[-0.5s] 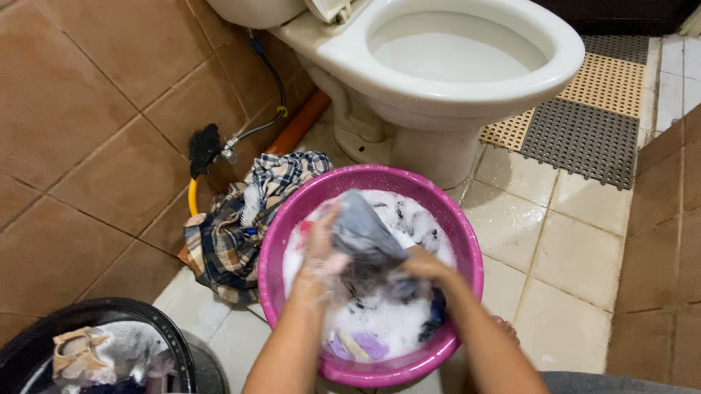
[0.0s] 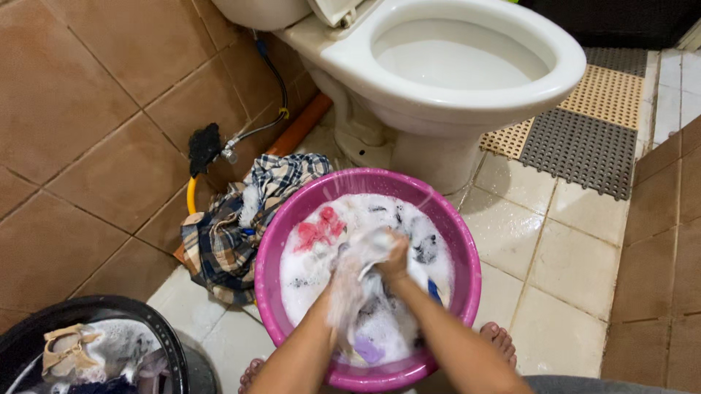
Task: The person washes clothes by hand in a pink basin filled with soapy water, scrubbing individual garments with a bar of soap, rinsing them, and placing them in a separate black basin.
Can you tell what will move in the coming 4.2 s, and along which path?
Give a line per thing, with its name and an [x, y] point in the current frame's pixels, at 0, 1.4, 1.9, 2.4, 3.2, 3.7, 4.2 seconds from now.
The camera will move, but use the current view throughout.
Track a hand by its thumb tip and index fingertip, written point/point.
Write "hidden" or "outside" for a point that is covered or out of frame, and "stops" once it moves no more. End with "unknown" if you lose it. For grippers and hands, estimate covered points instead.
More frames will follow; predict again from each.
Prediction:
gray garment: [370, 263] [356, 265] [387, 214] [351, 220] [364, 261] [342, 223] [326, 279]
left hand: [367, 240]/[376, 242] [363, 288]/[338, 240] [348, 232]/[343, 220] [310, 219]/[325, 203] [360, 244]/[351, 231] [370, 217]/[365, 211] [381, 258]/[377, 253]
right hand: [345, 252]/[349, 252] [363, 258]/[363, 245] [439, 211]/[429, 203] [376, 218]/[363, 209] [352, 267]/[368, 233] [338, 230]/[348, 215] [334, 354]/[332, 345]

